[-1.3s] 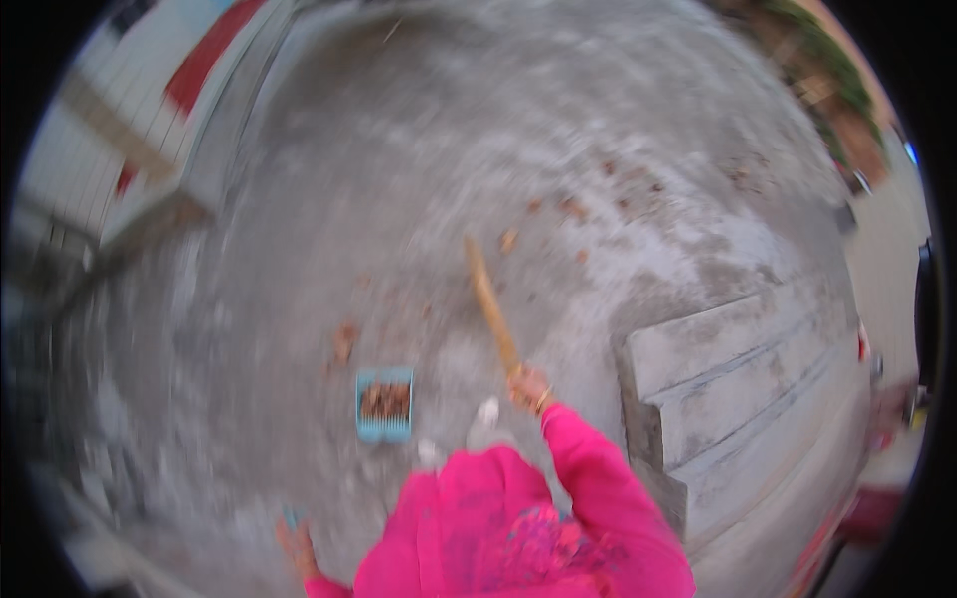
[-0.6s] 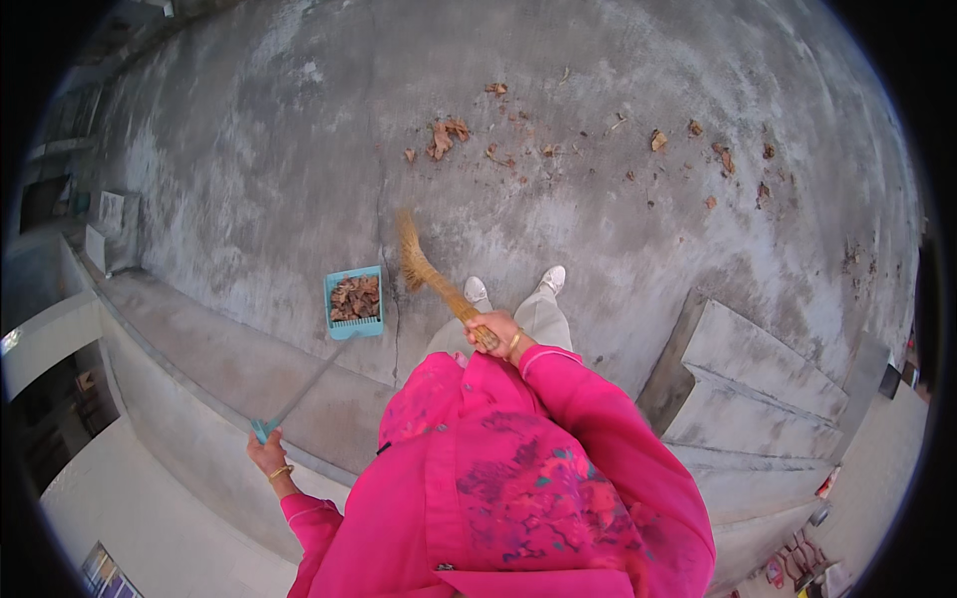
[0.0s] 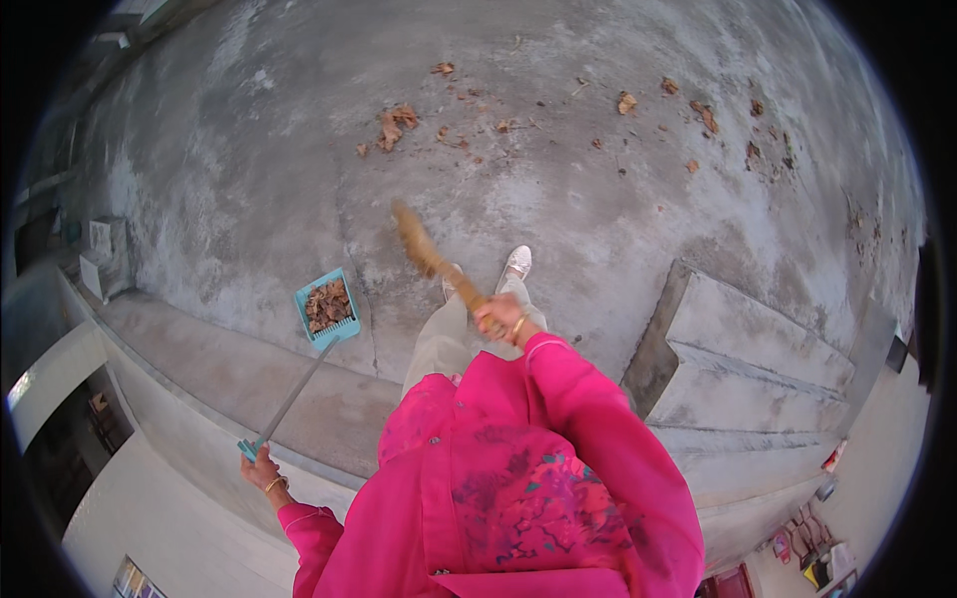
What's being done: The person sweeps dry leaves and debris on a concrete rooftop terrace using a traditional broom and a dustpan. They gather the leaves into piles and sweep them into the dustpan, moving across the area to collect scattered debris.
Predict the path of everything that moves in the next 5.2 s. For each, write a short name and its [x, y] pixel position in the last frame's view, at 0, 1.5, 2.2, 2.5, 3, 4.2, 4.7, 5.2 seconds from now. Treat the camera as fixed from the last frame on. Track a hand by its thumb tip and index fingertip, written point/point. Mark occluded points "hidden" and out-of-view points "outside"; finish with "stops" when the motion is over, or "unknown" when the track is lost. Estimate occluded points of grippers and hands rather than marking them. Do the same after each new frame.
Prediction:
straw broom: [434, 262] [362, 150] [363, 124] [295, 181] [505, 105] [406, 55] [547, 38] outside
teal long-handled dustpan: [327, 311] [261, 249] [280, 207] [267, 236] [275, 226] [311, 94] [327, 52] [357, 20]
pile of dry leaves: [395, 126] [398, 118] [631, 110] stops
left hand: [263, 444]/[255, 442] [191, 359]/[187, 357] [190, 349]/[185, 344] [189, 362]/[185, 361] [184, 338]/[181, 337] [169, 178]/[165, 177] [184, 103]/[181, 104] [203, 55]/[202, 52]
right hand: [479, 314]/[482, 317] [399, 199]/[401, 204] [385, 204]/[387, 204] [319, 211]/[322, 214] [488, 180]/[492, 178] [416, 109]/[418, 111] [528, 77]/[529, 82] [446, 23]/[446, 28]

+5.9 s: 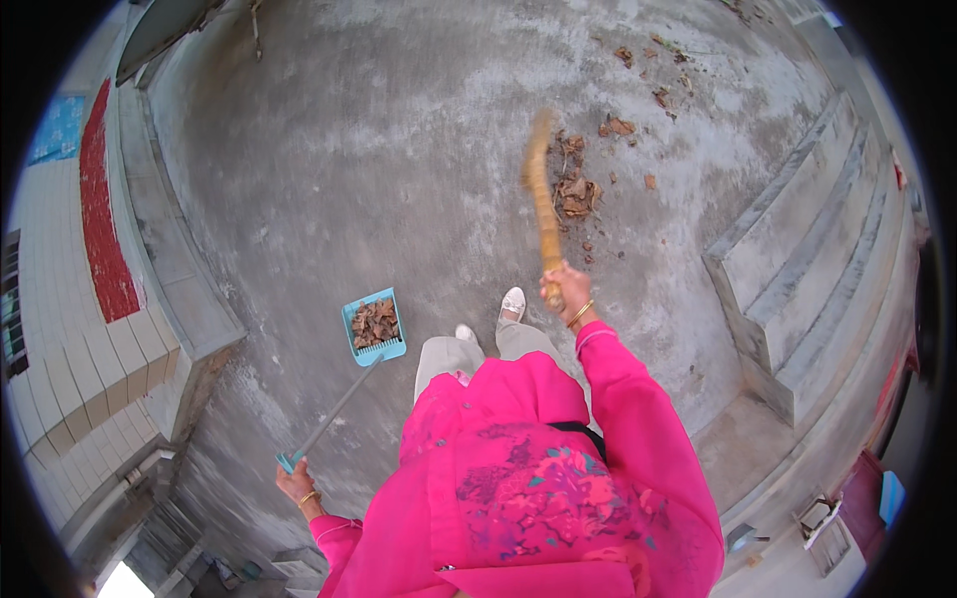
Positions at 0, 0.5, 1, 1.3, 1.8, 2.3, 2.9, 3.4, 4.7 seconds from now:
straw broom: [541, 197] [420, 211] [511, 110] [427, 105] [511, 63] [509, 75] [572, 149] [541, 289] [599, 218]
teal long-handled dustpan: [374, 329] [338, 237] [348, 161] [354, 134] [356, 95] [413, 40] [524, 45] [550, 84] [559, 108]
left hand: [300, 460]/[293, 456] [235, 353]/[230, 347] [228, 247]/[223, 240] [236, 211]/[232, 207] [236, 142]/[231, 137] [277, 35]/[275, 29] outside outside outside
right hand: [547, 273]/[547, 268] [443, 239]/[444, 243] [497, 169]/[502, 170] [440, 144]/[441, 148] [490, 102]/[492, 104] [500, 101]/[496, 105] [461, 164]/[491, 181] [500, 254]/[499, 259] [521, 214]/[536, 224]

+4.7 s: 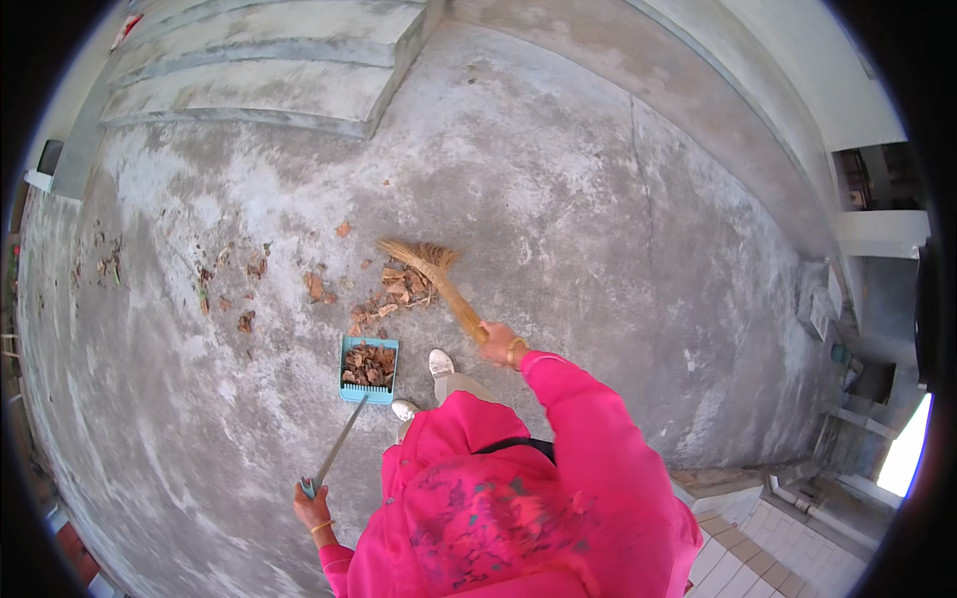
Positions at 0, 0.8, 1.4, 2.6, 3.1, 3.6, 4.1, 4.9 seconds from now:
straw broom: [438, 280] [387, 226] [579, 212] [562, 229] [507, 258] [417, 337] [422, 315] [407, 369]
teal long-handled dustpan: [368, 371] [365, 362] [382, 360] [388, 356] [375, 370] [350, 400] [345, 395] [309, 416]
pile of dry leaves: [402, 286] [397, 288] [397, 288] [397, 288] [397, 288] [376, 304] [364, 324] [364, 324]
left hand: [325, 489]/[310, 484] [327, 492]/[311, 486] [309, 488]/[296, 481] [328, 492]/[318, 490] [340, 490]/[326, 492] [330, 472]/[313, 468] [326, 477]/[309, 476] [306, 471]/[288, 465]
right hand: [484, 345]/[480, 326] [407, 299]/[409, 285] [575, 289]/[579, 274] [587, 314]/[588, 297] [528, 337]/[528, 319] [459, 415]/[458, 393] [472, 393]/[472, 367] [443, 441]/[449, 422]

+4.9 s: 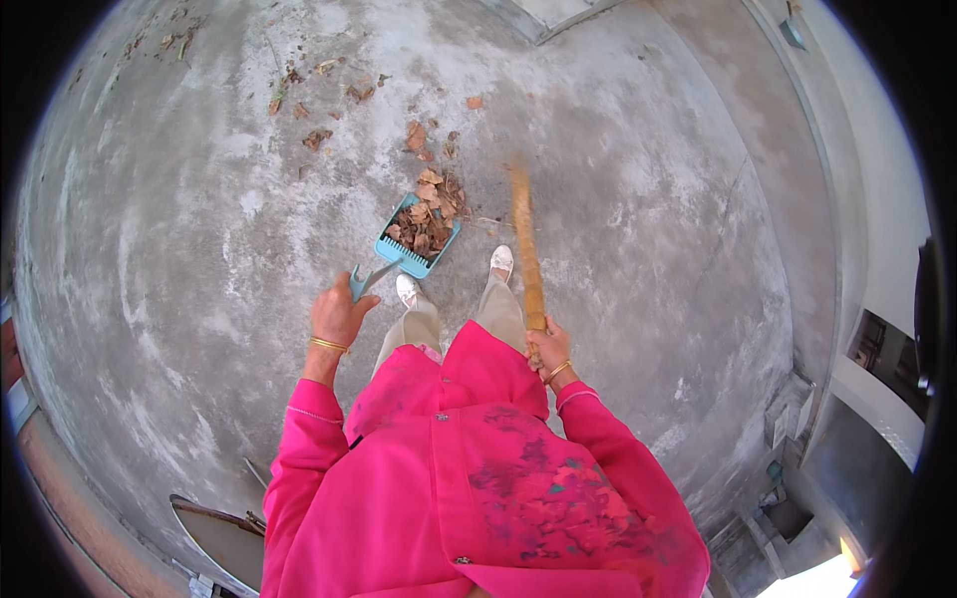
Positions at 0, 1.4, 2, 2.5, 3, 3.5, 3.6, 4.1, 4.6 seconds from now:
straw broom: [526, 247] [424, 249] [405, 206] [477, 119] [436, 123] [563, 116] [546, 121] [540, 152] [436, 163]
teal long-handled dustpan: [417, 238] [386, 238] [351, 193] [323, 134] [316, 118] [333, 106] [335, 108] [340, 109] [306, 113]
pile of dry leaves: [437, 199] [396, 229] [374, 182] [338, 147] [321, 155] [327, 149] [328, 150] [330, 142] [323, 137]
left hand: [374, 301]/[353, 286] [338, 310]/[327, 297] [289, 315]/[280, 305] [258, 284]/[250, 277] [237, 257]/[232, 261] [230, 252]/[226, 259] [230, 250]/[225, 256] [217, 238]/[213, 240] [188, 232]/[184, 238]
right hand: [529, 333]/[536, 318] [460, 345]/[465, 317] [461, 320]/[468, 281] [490, 210]/[505, 186] [466, 200]/[475, 180] [534, 168]/[542, 161] [522, 176]/[531, 165] [528, 242]/[542, 222] [427, 240]/[440, 222]

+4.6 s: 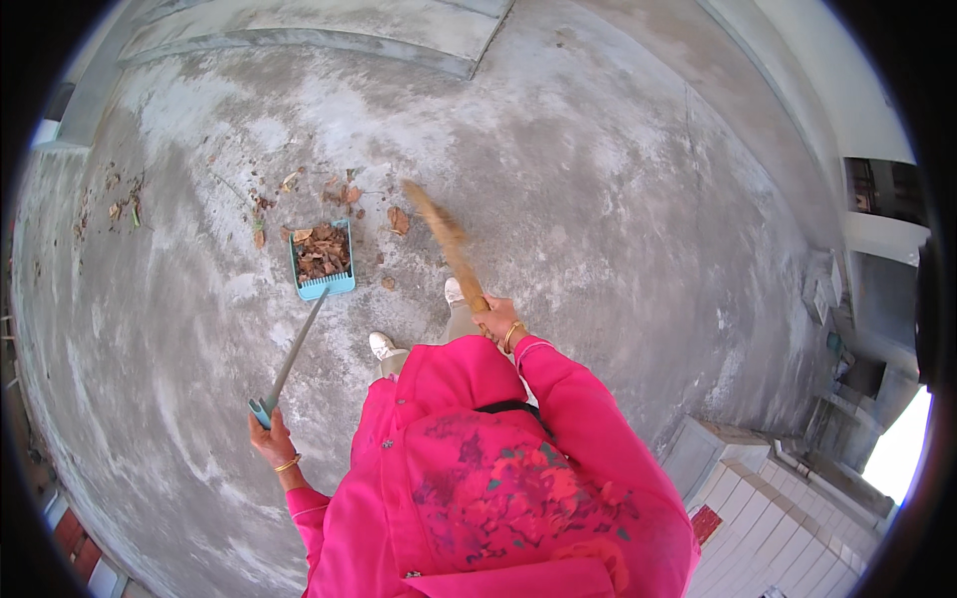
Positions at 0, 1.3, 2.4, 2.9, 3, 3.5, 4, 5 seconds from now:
straw broom: [453, 250] [424, 287] [274, 270] [289, 342] [260, 331] [251, 324] [230, 320] [306, 309]
teal long-handled dustpan: [321, 259] [297, 287] [210, 312] [190, 329] [188, 332] [175, 346] [163, 349] [189, 329]
pile of dry leaves: [321, 251] [295, 280] [209, 305] [187, 323] [187, 327] [173, 340] [161, 343] [187, 323]
left hand: [273, 408]/[271, 414] [241, 430]/[238, 432] [183, 435]/[180, 435] [173, 441]/[171, 443] [172, 445]/[171, 447] [170, 453]/[170, 457] [166, 454]/[166, 457] [170, 435]/[170, 440]
right hand: [478, 320]/[479, 298] [449, 375]/[453, 351] [289, 333]/[295, 322] [286, 381]/[289, 383] [263, 369]/[266, 371] [290, 403]/[297, 376] [268, 360]/[271, 349] [315, 359]/[320, 356]

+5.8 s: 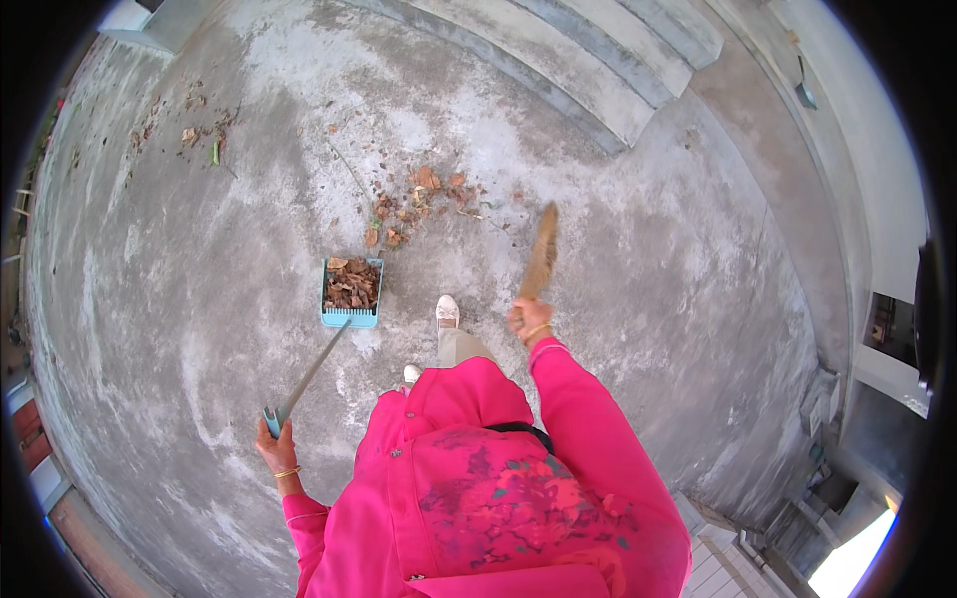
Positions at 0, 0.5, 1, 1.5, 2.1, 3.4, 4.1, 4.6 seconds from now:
straw broom: [538, 266] [461, 212] [430, 198] [399, 168] [323, 105] [373, 234] [316, 230] [215, 231]
teal long-handled dustpan: [351, 292] [358, 293] [339, 289] [324, 279] [328, 251] [311, 255] [259, 239] [159, 259]
pile of dry leaves: [351, 284] [358, 284] [338, 282] [324, 272] [328, 246] [310, 247] [256, 232] [156, 253]
left hand: [287, 421]/[281, 421] [299, 423]/[290, 416] [299, 409]/[289, 401] [283, 403]/[273, 395] [292, 406]/[283, 401] [294, 369]/[283, 360] [264, 353]/[249, 346] [172, 339]/[164, 335]
right hand: [515, 301]/[519, 303] [493, 284]/[494, 270] [438, 265]/[447, 247] [442, 245]/[447, 217] [370, 133]/[367, 126] [442, 304]/[436, 280] [402, 294]/[392, 264] [270, 270]/[268, 244]

